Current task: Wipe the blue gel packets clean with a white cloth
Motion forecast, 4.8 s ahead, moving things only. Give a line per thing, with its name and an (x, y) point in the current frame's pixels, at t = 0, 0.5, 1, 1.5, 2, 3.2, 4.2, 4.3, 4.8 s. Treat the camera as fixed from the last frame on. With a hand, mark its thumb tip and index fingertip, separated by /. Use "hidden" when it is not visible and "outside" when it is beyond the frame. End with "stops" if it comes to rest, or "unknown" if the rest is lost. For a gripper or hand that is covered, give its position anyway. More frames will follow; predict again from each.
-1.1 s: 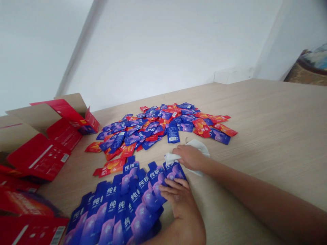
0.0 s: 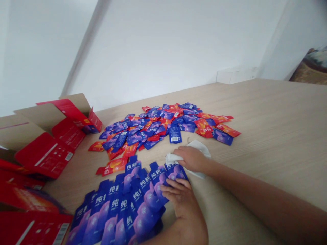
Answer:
white cloth: (188, 155) (186, 156) (185, 159) (184, 162) (183, 165) (183, 165) (186, 157) stops
right hand: (179, 162)/(176, 158) (178, 164)/(174, 159) (177, 167)/(173, 162) (177, 171)/(173, 165) (176, 174)/(172, 168) (178, 174)/(174, 170) (176, 164)/(174, 158) (175, 167)/(173, 160) (175, 164)/(174, 160)

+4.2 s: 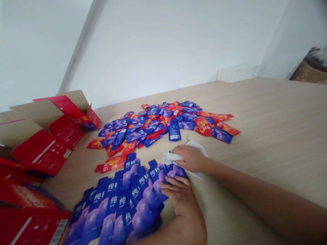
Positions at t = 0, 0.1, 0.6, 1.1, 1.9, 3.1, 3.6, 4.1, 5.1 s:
right hand: (175, 162)/(173, 156) (174, 165)/(172, 158) (174, 162)/(173, 157) (177, 164)/(170, 158) (177, 164)/(170, 162) (178, 159)/(173, 155) (177, 163)/(172, 157) (177, 166)/(171, 160) (176, 171)/(171, 166)

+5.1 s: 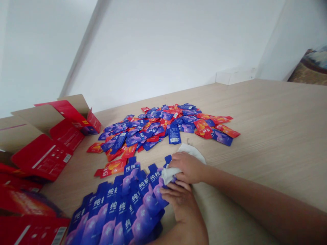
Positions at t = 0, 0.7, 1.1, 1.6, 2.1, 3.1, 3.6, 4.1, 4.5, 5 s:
white cloth: (183, 163) (187, 156) (184, 161) (184, 161) (185, 159) (182, 166) (182, 162) (184, 160) (186, 155) (186, 156)
right hand: (176, 175)/(172, 169) (179, 167)/(174, 162) (178, 172)/(173, 168) (178, 171)/(174, 167) (178, 169)/(173, 165) (177, 177)/(172, 171) (178, 172)/(172, 167) (179, 170)/(173, 165) (179, 165)/(173, 160) (179, 167)/(173, 162)

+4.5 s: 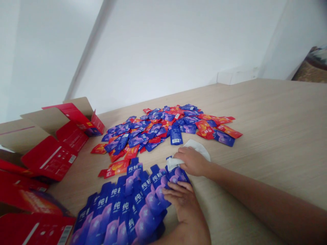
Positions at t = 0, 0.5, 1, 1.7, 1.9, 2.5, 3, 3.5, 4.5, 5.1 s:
white cloth: (188, 156) (188, 157) (187, 160) (189, 157) (186, 166) (186, 164) (186, 165) (187, 165) (190, 156) (190, 157)
right hand: (181, 165)/(175, 160) (181, 168)/(176, 163) (180, 170)/(175, 166) (182, 166)/(178, 162) (181, 175)/(176, 172) (181, 175)/(176, 172) (181, 176)/(177, 172) (182, 177)/(177, 172) (183, 166)/(176, 160) (183, 167)/(177, 162)

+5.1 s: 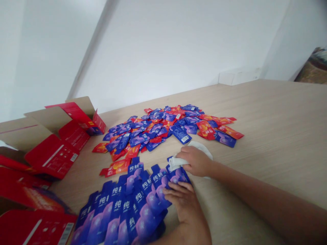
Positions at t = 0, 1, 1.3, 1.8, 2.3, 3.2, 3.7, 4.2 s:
white cloth: (191, 157) (189, 158) (188, 161) (188, 163) (186, 167) (188, 162) (190, 159) (189, 158)
right hand: (183, 167)/(177, 162) (182, 166)/(176, 161) (180, 171)/(176, 166) (180, 172)/(176, 166) (179, 178)/(175, 176) (182, 172)/(177, 169) (182, 167)/(178, 164) (182, 168)/(178, 164)

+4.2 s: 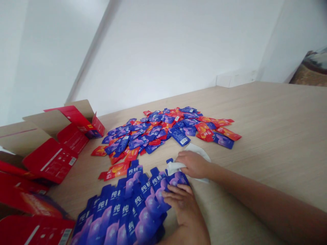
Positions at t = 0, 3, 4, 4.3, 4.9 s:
white cloth: (189, 161) (186, 170) (187, 163) (188, 162) (189, 161)
right hand: (182, 170)/(178, 167) (180, 181)/(176, 178) (180, 171)/(175, 168) (180, 172)/(177, 169) (181, 167)/(177, 164)

